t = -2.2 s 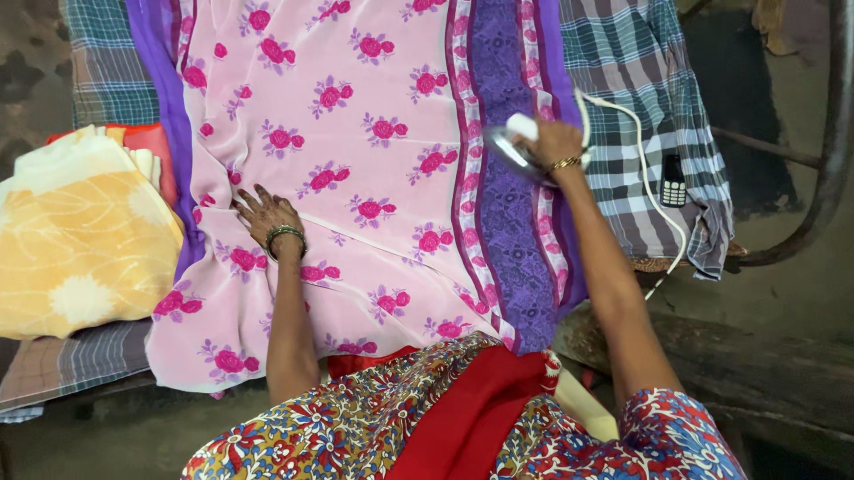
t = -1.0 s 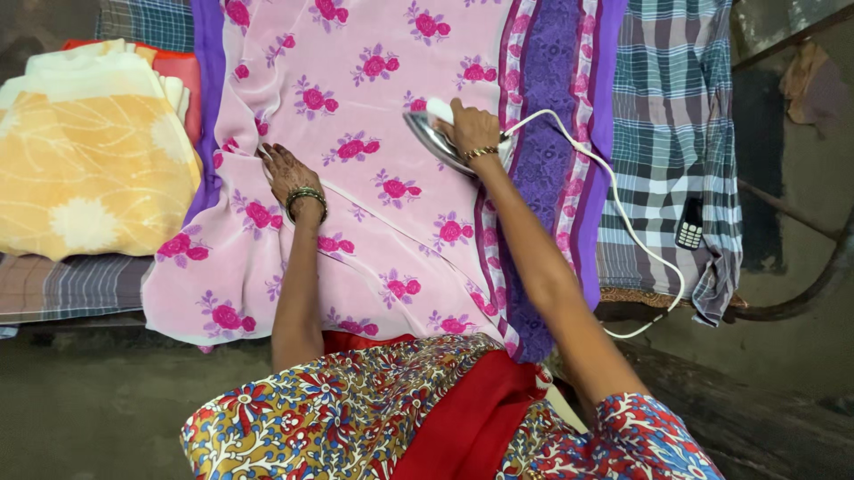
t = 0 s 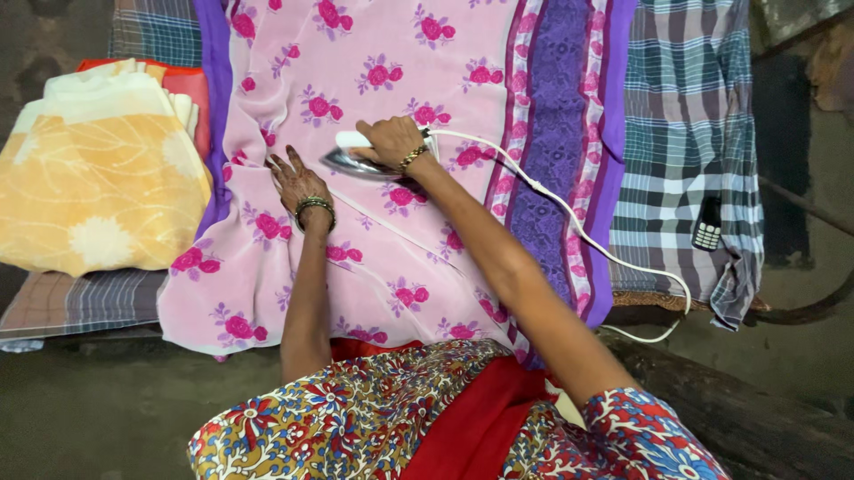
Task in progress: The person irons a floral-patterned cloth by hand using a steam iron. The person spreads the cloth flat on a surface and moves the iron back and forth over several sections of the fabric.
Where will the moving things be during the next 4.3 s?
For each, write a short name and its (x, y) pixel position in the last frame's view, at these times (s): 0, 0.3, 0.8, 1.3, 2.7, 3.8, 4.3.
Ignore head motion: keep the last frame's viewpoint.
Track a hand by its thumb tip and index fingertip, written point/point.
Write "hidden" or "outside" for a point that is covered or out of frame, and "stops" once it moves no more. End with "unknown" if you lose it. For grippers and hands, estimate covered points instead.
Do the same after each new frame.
white and steel electric iron: (371, 155) (377, 149) (475, 103) (526, 84) (599, 161) (593, 179) (603, 123)
left hand: (303, 171)/(285, 145) (314, 170)/(296, 147) (317, 172)/(294, 153) stops
right hand: (351, 150)/(371, 130) (358, 139)/(377, 123) (463, 79)/(486, 73) (518, 56)/(542, 54) (589, 137)/(615, 135) (576, 170)/(604, 161) (589, 104)/(620, 99)

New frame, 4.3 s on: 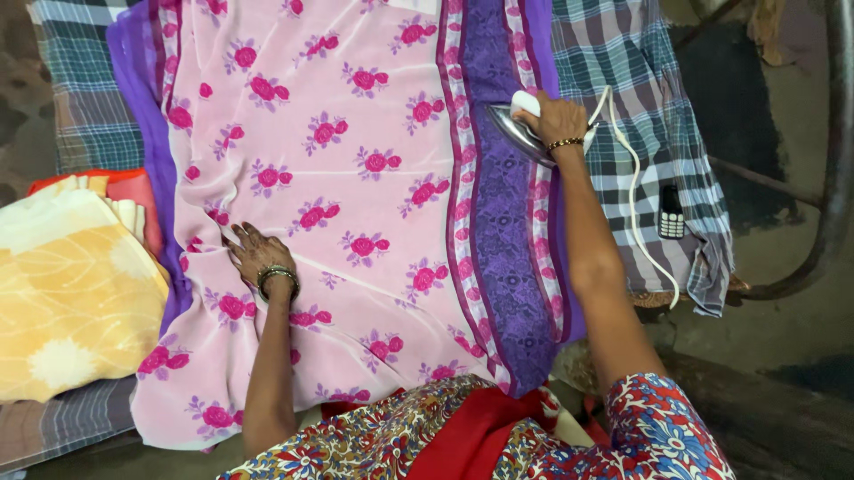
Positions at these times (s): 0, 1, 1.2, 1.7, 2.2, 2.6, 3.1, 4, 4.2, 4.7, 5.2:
white and steel electric iron: (531, 131) (496, 110) (479, 119) (529, 129) (527, 186) (540, 187) (550, 190) (543, 185) (542, 184) (529, 182) (429, 153)
pink floral cloth with purple border: (358, 213) (358, 213) (358, 213) (358, 213) (358, 213) (358, 213) (360, 216) (363, 210) (360, 210) (349, 201) (342, 183)
left hand: (270, 239)/(244, 223) (270, 236)/(243, 220) (270, 236)/(243, 221) (268, 235)/(243, 220) (270, 236)/(249, 217) (380, 280)/(370, 244) (418, 269)/(423, 260) (444, 261)/(431, 249) (445, 274)/(427, 255) (471, 253)/(463, 237) (470, 285)/(475, 270)
right hand: (512, 116)/(542, 104) (471, 99)/(498, 90) (459, 105)/(484, 95) (511, 111)/(538, 107) (513, 168)/(539, 161) (525, 169)/(553, 166) (533, 169)/(561, 167) (526, 169)/(555, 166) (524, 169)/(554, 165) (511, 164)/(540, 158) (415, 131)/(438, 124)

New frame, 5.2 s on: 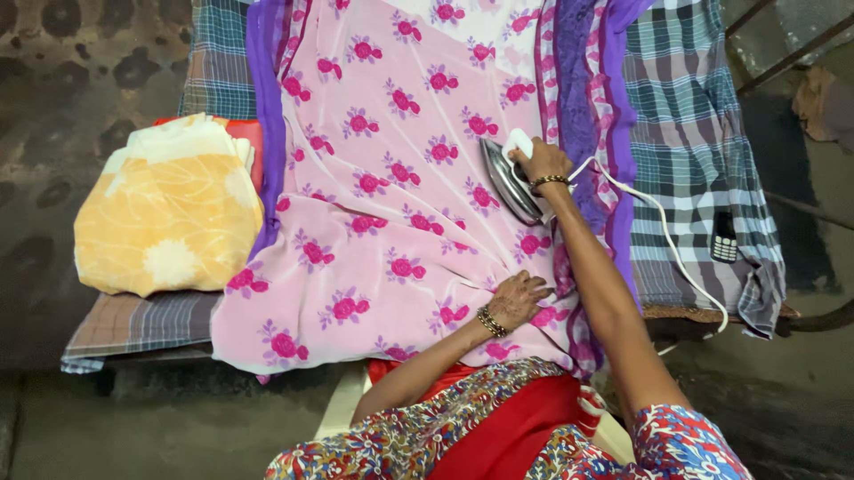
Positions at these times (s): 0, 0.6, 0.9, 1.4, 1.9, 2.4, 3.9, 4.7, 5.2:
white and steel electric iron: (518, 177) (506, 152) (502, 155) (505, 157) (516, 167) (528, 173) (542, 172) (566, 171) (566, 171)
left hand: (537, 308)/(545, 295) (396, 217)/(383, 197) (305, 178)/(269, 167) (301, 179)/(285, 169) (285, 175)/(281, 167) (241, 186)/(229, 187) (393, 204)/(379, 183) (397, 210)/(384, 186) (399, 211)/(384, 187)
right hand: (511, 155)/(532, 152) (514, 140)/(538, 140) (510, 143)/(535, 144) (509, 146)/(534, 149) (506, 151)/(530, 150) (509, 154)/(530, 151) (511, 152)/(530, 148) (605, 122)/(649, 107) (599, 118)/(604, 86)

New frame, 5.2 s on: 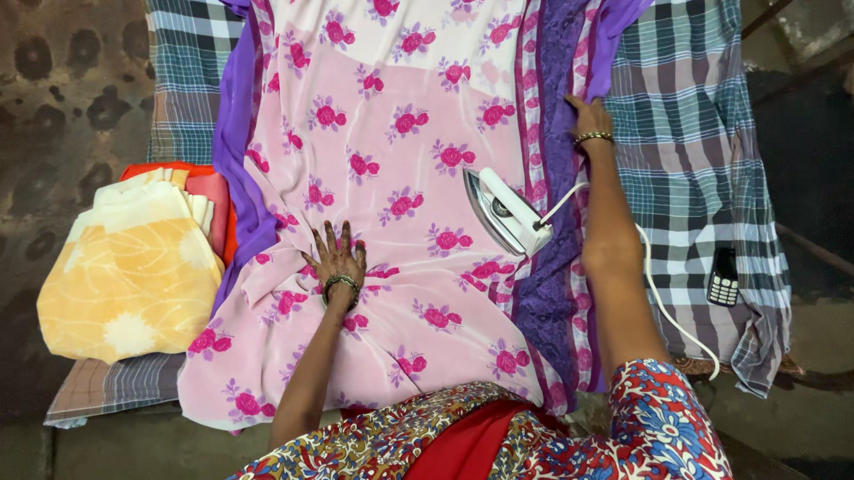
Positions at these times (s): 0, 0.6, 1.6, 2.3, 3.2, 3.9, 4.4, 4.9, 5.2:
white and steel electric iron: (507, 212) (507, 212) (507, 212) (495, 208) (479, 225) (496, 217) (499, 216) (498, 223) (494, 229)
pink floral cloth with purple border: (407, 207) (422, 209) (429, 231) (423, 243) (418, 239) (423, 237) (418, 252) (436, 249) (436, 252)
left hand: (361, 245)/(345, 221) (359, 244)/(340, 224) (387, 250)/(379, 230) (529, 276)/(528, 270) (496, 301)/(506, 294) (251, 257)/(242, 263) (190, 308)/(163, 304) (389, 307)/(393, 290) (355, 349)/(360, 341)
right hand: (571, 125)/(572, 90) (648, 92)/(660, 85) (668, 177)/(687, 154) (502, 176)/(505, 145) (485, 188)/(495, 167) (506, 178)/(520, 168) (510, 179)/(523, 169) (504, 184)/(520, 173) (496, 193)/(512, 180)

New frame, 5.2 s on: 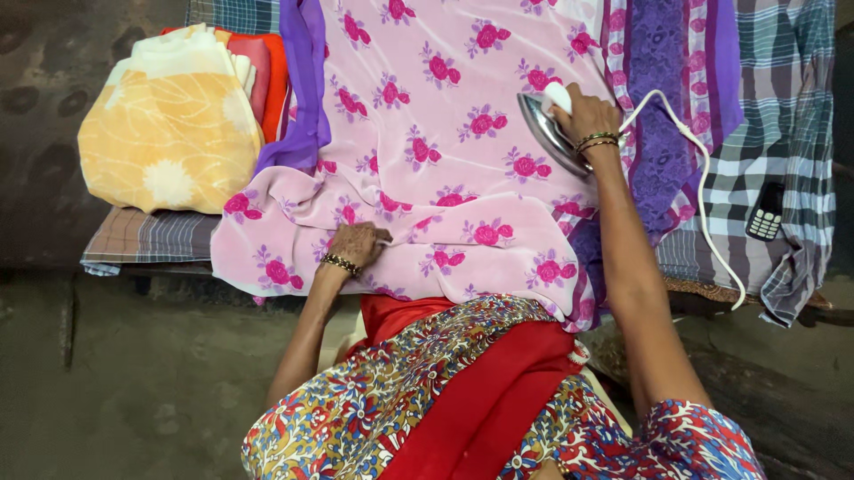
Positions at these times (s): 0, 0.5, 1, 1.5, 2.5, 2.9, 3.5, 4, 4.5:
white and steel electric iron: (562, 131) (543, 137) (504, 150) (506, 139) (442, 143) (492, 112) (498, 145) (608, 121) (476, 138)
pink floral cloth with purple border: (478, 160) (480, 159) (484, 160) (483, 151) (474, 138) (446, 103) stops
left hand: (383, 243)/(387, 237) (463, 231)/(465, 206) (458, 221)/(468, 206) (345, 142)/(316, 129) (334, 153)/(308, 143) (363, 122)/(344, 111) (377, 121)/(356, 102) (366, 124)/(344, 103) (366, 123)/(343, 102)
right hand: (552, 109)/(571, 97) (534, 116)/(553, 103) (485, 131)/(508, 119) (489, 124)/(512, 109) (423, 131)/(440, 116) (475, 93)/(498, 85) (489, 124)/(512, 116) (601, 93)/(627, 95) (462, 121)/(485, 109)

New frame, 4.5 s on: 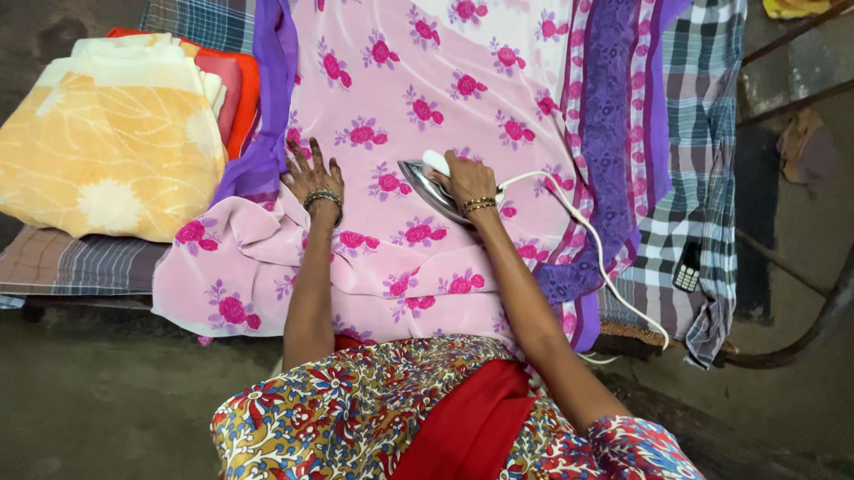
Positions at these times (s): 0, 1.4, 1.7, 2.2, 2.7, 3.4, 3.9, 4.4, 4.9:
white and steel electric iron: (443, 188) (448, 176) (456, 185) (553, 178) (478, 211) (563, 180) (520, 213) (487, 218) (568, 174)
right hand: (431, 172)/(453, 162) (436, 159)/(456, 151) (443, 169)/(464, 157) (548, 153)/(571, 154) (467, 197)/(492, 193) (557, 156)/(582, 159) (509, 200)/(531, 189) (479, 210)/(498, 198) (564, 151)/(588, 155)

